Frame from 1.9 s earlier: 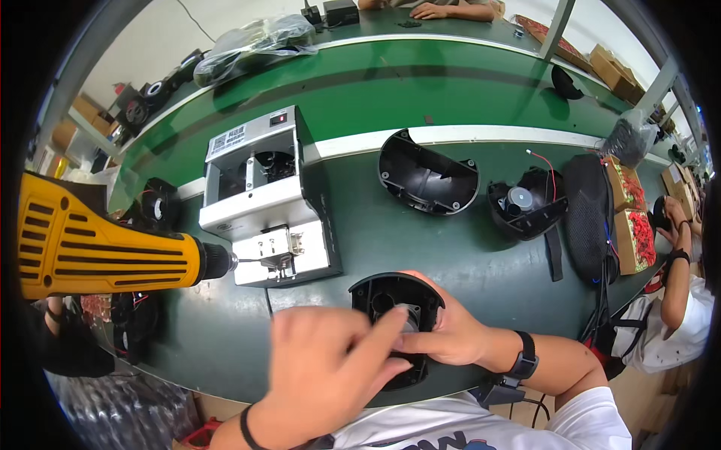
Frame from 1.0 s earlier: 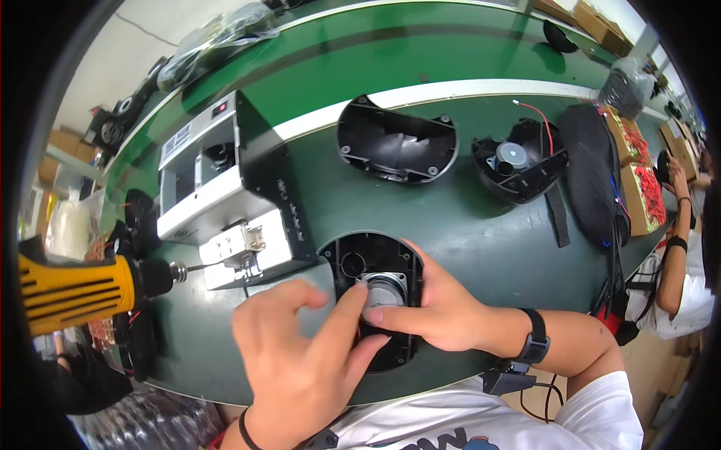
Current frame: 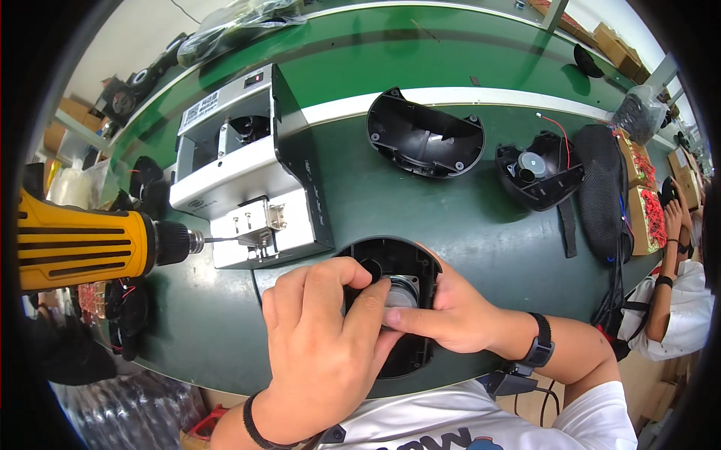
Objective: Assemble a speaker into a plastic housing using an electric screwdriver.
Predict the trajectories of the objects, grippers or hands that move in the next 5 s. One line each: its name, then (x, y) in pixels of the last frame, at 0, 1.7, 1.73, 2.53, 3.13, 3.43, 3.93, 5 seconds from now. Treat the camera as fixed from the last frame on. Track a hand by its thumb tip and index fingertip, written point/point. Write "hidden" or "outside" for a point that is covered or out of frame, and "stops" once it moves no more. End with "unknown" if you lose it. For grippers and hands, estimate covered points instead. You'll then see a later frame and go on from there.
yellow electric screwdriver: (90, 244) (121, 161) (109, 183) (253, 310) (242, 269) (221, 281) (233, 291) (104, 309)
black housing with speaker: (389, 304) (398, 271) (397, 270) (384, 269) (390, 266) (393, 266) (396, 265) (383, 301)
right hand: (388, 316)/(377, 254) (398, 273)/(395, 223) (395, 272)/(391, 224) (387, 271)/(377, 248) (391, 269)/(380, 241) (393, 268)/(380, 235) (396, 267)/(383, 229) (379, 306)/(369, 255)

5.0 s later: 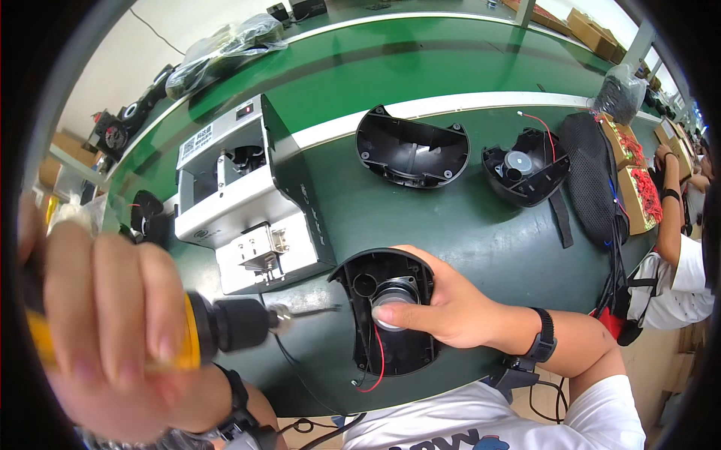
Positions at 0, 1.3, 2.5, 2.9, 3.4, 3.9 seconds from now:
yellow electric screwdriver: (124, 332) (185, 336) (177, 246) (198, 240) (190, 288) (194, 380)
right hand: (383, 317)/(368, 269) (376, 315)/(366, 275) (379, 311)/(369, 267) (383, 300)/(376, 263) (378, 303)/(374, 265) (374, 300)/(369, 268)

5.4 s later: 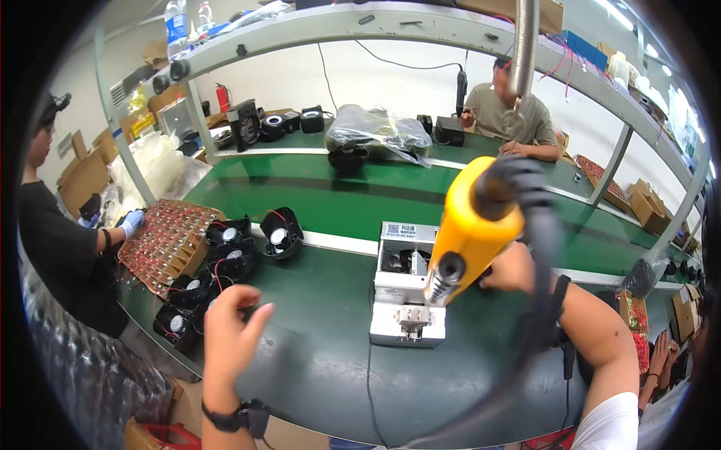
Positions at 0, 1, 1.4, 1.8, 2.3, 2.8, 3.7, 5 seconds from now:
yellow electric screwdriver: (471, 231) (471, 231) (471, 231) (471, 231) (471, 231) (471, 231) (272, 221) (297, 290)
black housing with speaker: (281, 234) (329, 391) (407, 429) (464, 388) (480, 377) (478, 378) (474, 373) (474, 366)
left hand: (268, 311)/(257, 299) (277, 392)/(283, 393) (349, 406)/(373, 398) (445, 411)/(455, 383) (455, 402)/(470, 370) (454, 402)/(467, 371) (443, 275)/(374, 197) (489, 320)/(487, 299)
right hand: (482, 281)/(479, 239) (417, 361)/(396, 376) (398, 407)/(381, 416) (446, 398)/(437, 367) (463, 391)/(453, 360) (464, 390)/(451, 366) (463, 381)/(453, 354) (462, 368)/(455, 348)

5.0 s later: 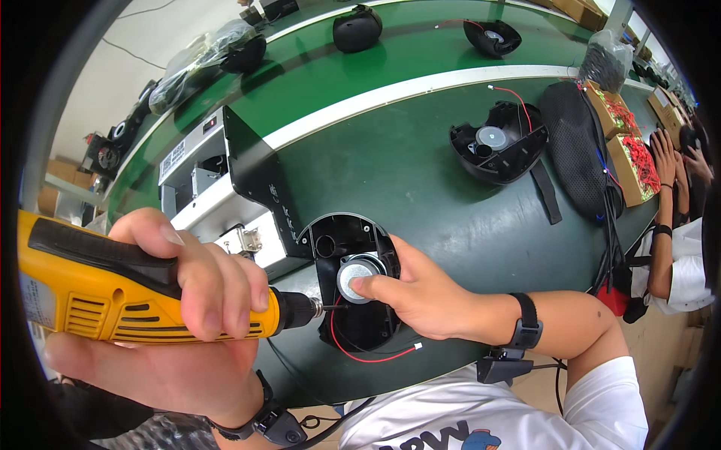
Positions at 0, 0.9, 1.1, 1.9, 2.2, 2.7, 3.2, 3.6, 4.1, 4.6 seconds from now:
yellow electric screwdriver: (146, 292) (179, 373) (79, 352) (92, 314) (71, 327) (74, 342) (85, 317) (113, 268) (149, 221) (136, 267)
black housing with speaker: (353, 281) (358, 283) (353, 279) (350, 283) (351, 282) (352, 282) (348, 284) (349, 290) (363, 283) (372, 292)

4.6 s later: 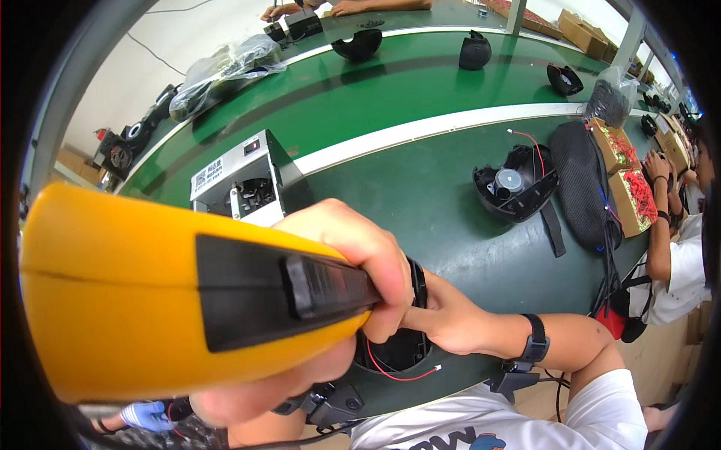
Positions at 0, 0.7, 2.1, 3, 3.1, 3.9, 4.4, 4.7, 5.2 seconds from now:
yellow electric screwdriver: (214, 298) (78, 258) (78, 258) (78, 258) (78, 258) (95, 284) (111, 223) (105, 292) (186, 324)
black housing with speaker: (400, 317) (397, 93) (432, 84) stops
black housing with speaker: hidden (138, 428) (363, 356) (380, 346) (380, 345) (383, 320) (390, 304) (397, 289) (387, 300)
left hand: (152, 397)/(347, 254) (161, 375)/(126, 361) (356, 387)/(353, 356) (377, 362)/(368, 335) (377, 362)/(367, 335) unknown
right hand: (386, 314)/(373, 278) (400, 87)/(393, 98) (372, 357)/(347, 308) (386, 354)/(357, 301) (386, 354)/(357, 302) (383, 327)/(363, 291) (399, 303)/(376, 279) (398, 291)/(382, 263) (381, 305)/(372, 271)

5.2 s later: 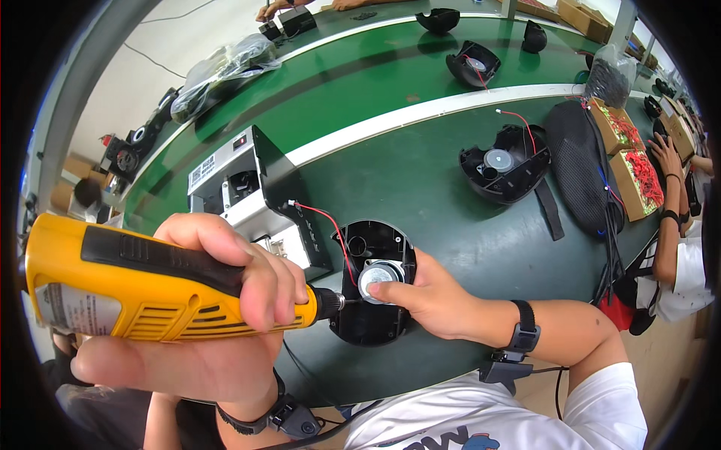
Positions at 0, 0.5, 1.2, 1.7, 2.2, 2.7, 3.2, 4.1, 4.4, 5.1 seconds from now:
yellow electric screwdriver: (169, 287) (176, 270) (192, 315) (105, 239) (120, 341) (188, 245) (191, 259) (181, 239) (99, 279) (99, 279)
black housing with speaker: (373, 282) (373, 282) (371, 284) (377, 285) (368, 304) (375, 300) (380, 309) (390, 299) (379, 132) (366, 59)
black housing with speaker: hidden hidden hidden hidden hidden hidden (184, 358) (184, 358) (184, 358) (196, 372)
left hand: (77, 374)/(223, 242) (84, 344)/(238, 227) (127, 400)/(258, 274) (35, 273)/(116, 200) unknown
right hand: (371, 289)/(364, 256) (370, 288)/(363, 256) (368, 288)/(362, 258) (376, 291)/(365, 257) (361, 304)/(348, 274) (363, 301)/(349, 269) (363, 304)/(352, 269) (369, 281)/(359, 256) (377, 128)/(377, 130) (353, 70)/(367, 57)

